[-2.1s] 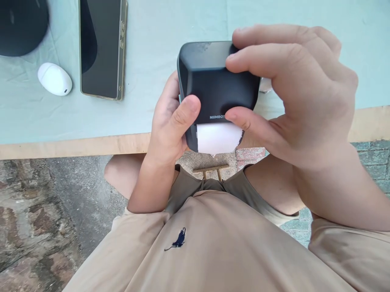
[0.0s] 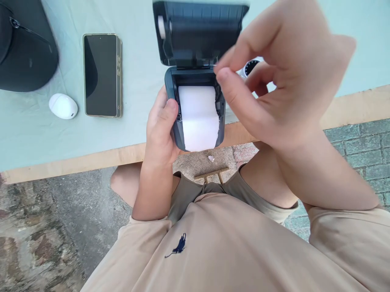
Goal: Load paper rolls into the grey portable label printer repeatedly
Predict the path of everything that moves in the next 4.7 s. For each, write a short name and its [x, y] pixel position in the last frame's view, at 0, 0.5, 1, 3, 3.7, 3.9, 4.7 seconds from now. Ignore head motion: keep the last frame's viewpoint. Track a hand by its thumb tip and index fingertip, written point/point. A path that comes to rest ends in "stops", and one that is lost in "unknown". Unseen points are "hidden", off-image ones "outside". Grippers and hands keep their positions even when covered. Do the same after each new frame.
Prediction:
grey portable label printer: [197, 99] [196, 101] [201, 102] [201, 104] [197, 109] [195, 108] [202, 103]
white paper roll with small core: [199, 107] [200, 112] [326, 24] [299, 46] stops
thin white paper roll with wide core: [250, 70] [250, 70] [250, 70] [251, 82] [202, 100] [196, 106] [205, 115]
left hand: [160, 98]/[185, 82] [174, 104]/[189, 94] [165, 95]/[193, 82] [166, 103]/[191, 79] [188, 95]/[196, 94] [180, 93]/[196, 88] [199, 146]/[176, 75]
right hand: [218, 73]/[217, 76] [220, 102]/[205, 98] [323, 1]/[288, 22] [254, 80]/[220, 36] [201, 97]/[202, 103] [208, 90]/[208, 102] [237, 79]/[227, 27]

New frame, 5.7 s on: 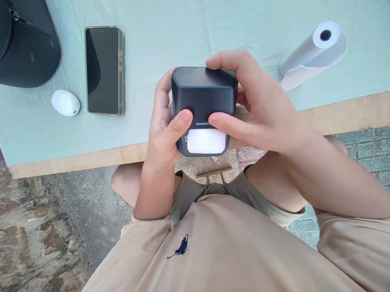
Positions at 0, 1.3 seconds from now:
grey portable label printer: [204, 108] [200, 98]
thin white paper roll with wide core: [206, 141] [202, 109]
left hand: [170, 116]/[174, 77] [155, 91]/[172, 68]
right hand: [208, 119]/[199, 68] [220, 67]/[220, 33]

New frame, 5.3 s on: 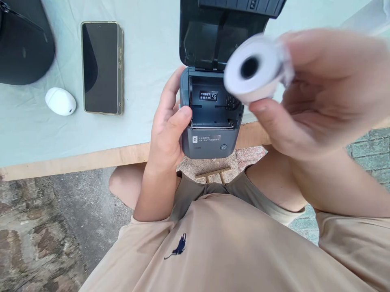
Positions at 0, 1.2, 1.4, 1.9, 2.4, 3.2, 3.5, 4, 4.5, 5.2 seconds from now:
grey portable label printer: [211, 107] [208, 105] [210, 106] [212, 103] [214, 103] [210, 111] [210, 112] [210, 115] [208, 113] [208, 101]
white paper roll with small core: [257, 69] [206, 115] [210, 116] [212, 117] [212, 120] [212, 144] [211, 145] [212, 145] [211, 144] [209, 114]
left hand: [188, 102]/[193, 69] [208, 124]/[196, 73] [197, 142]/[180, 70] [203, 136]/[183, 72] [204, 142]/[188, 84] [196, 112]/[192, 80] [196, 112]/[191, 80] [170, 98]/[189, 79] [163, 88]/[185, 72] [179, 93]/[184, 68]
right hand: [238, 101]/[222, 65] [215, 138]/[223, 136] [214, 130]/[220, 115] [214, 132]/[215, 106] [248, 91]/[229, 54] [222, 118]/[212, 74] [223, 119]/[212, 75] [221, 118]/[212, 80] [222, 118]/[209, 75] [241, 61]/[248, 42]

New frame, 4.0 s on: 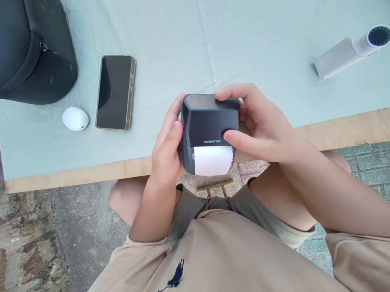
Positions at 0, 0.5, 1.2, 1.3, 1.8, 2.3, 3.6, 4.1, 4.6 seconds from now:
grey portable label printer: [210, 131] [209, 129] [209, 120] [207, 121] [207, 119] [207, 123] stops
white paper roll with small core: [213, 160] [212, 158] [210, 131] [208, 126] [208, 128] [313, 29] [268, 80] stops
thin white paper roll with wide core: [351, 53] [351, 53] [351, 53] [351, 53] [351, 53] [351, 53] [351, 53] [276, 94] [230, 120]
left hand: [174, 117]/[191, 101] [169, 109]/[188, 95] [183, 114]/[188, 92] [183, 112]/[188, 90] [179, 116]/[189, 91] [182, 117]/[187, 91] [182, 122]/[192, 89] [193, 71]/[187, 50] [184, 117]/[192, 92]
right hand: [221, 134]/[212, 101] [222, 135]/[210, 98] [235, 91]/[241, 74] [253, 62]/[260, 72] [215, 122]/[208, 113] [319, 38]/[276, 67] [352, 51]/outside unknown

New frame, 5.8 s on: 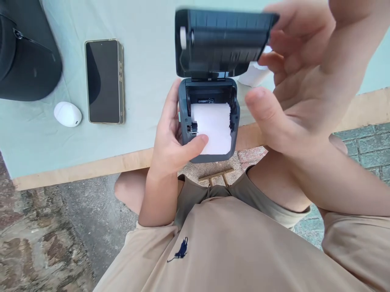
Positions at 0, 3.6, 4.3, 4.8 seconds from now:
grey portable label printer: [209, 112] [197, 100] [203, 111] [209, 108]
thin white paper roll with wide core: [211, 122] [208, 141] [212, 137] [218, 114]
left hand: [200, 136]/[186, 83] [144, 75]/[185, 65] [157, 93]/[191, 95] [176, 106]/[197, 94]

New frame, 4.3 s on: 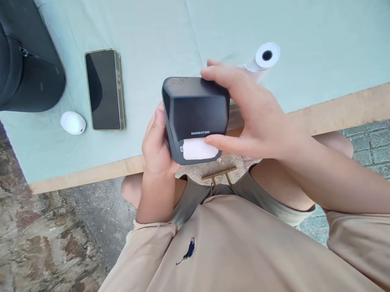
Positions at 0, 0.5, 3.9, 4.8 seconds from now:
white paper roll with small core: [262, 61] hidden [231, 109] [197, 127]
thin white paper roll with wide core: [200, 148] [206, 122] [314, 37] [314, 37]
left hand: [150, 102]/[184, 102] [170, 114]/[191, 100] [168, 116]/[192, 106] [185, 139]/[190, 105]
right hand: [202, 143]/[190, 82] [243, 74]/[243, 71] [228, 118]/[216, 89] [202, 150]/[205, 141]

